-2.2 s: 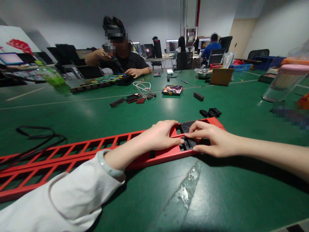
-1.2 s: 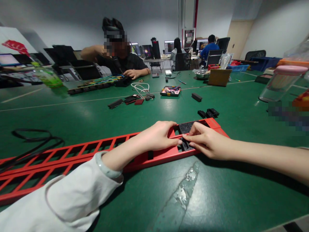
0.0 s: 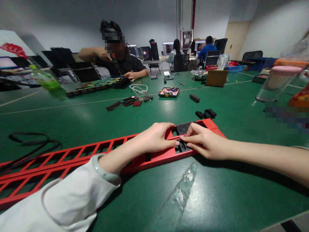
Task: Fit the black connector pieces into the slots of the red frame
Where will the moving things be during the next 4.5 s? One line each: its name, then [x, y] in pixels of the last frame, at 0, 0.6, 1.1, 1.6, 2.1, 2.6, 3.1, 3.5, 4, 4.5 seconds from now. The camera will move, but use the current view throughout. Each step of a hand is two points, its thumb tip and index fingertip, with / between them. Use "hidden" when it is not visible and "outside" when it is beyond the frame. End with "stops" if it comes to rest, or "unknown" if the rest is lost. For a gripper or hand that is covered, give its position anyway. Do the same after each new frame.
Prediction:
black connector piece: [199, 115] [199, 115] [199, 114] [193, 118] [188, 134] [192, 138] [193, 140] stops
right hand: [189, 146]/[181, 145] [202, 114]/[194, 109] [200, 117]/[194, 111] [193, 120]/[188, 116] [193, 145]/[191, 134] [196, 149]/[188, 134] [199, 153]/[190, 137] [198, 153]/[190, 138] [196, 153]/[187, 139] [195, 150]/[187, 141]

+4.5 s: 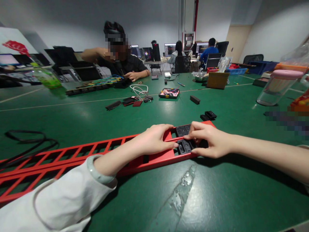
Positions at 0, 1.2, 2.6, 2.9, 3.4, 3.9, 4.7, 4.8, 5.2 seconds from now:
black connector piece: [205, 117] [205, 117] [199, 141] [197, 142] stops
right hand: [194, 154]/[186, 144] [212, 120]/[200, 118] [205, 151]/[193, 141] [204, 151]/[190, 141] [201, 153]/[190, 138] [200, 153]/[194, 141] [199, 150]/[195, 147] [200, 137]/[192, 133] [212, 120]/[202, 111]

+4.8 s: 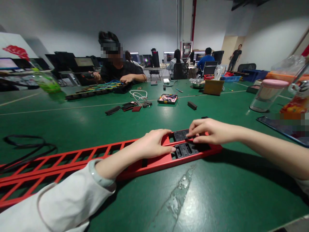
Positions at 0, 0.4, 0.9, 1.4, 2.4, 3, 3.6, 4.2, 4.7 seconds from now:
black connector piece: [204, 121] [204, 121] [205, 120] [204, 120] [198, 140] [198, 144] stops
right hand: [196, 141]/[189, 138] [208, 125]/[199, 117] [208, 125]/[203, 123] [207, 122]/[201, 119] [203, 148]/[193, 138] [203, 152]/[194, 142] [202, 154]/[194, 144] [202, 155]/[194, 143] [202, 154]/[202, 151]

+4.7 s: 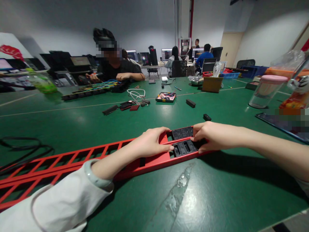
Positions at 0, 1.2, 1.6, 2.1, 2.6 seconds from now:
black connector piece: [207, 117] [207, 117] [206, 118] [201, 123] [200, 139]
right hand: [201, 153]/[201, 149] [214, 127]/[203, 119] [209, 122]/[204, 119] [205, 131]/[196, 121] [207, 147]/[195, 138]

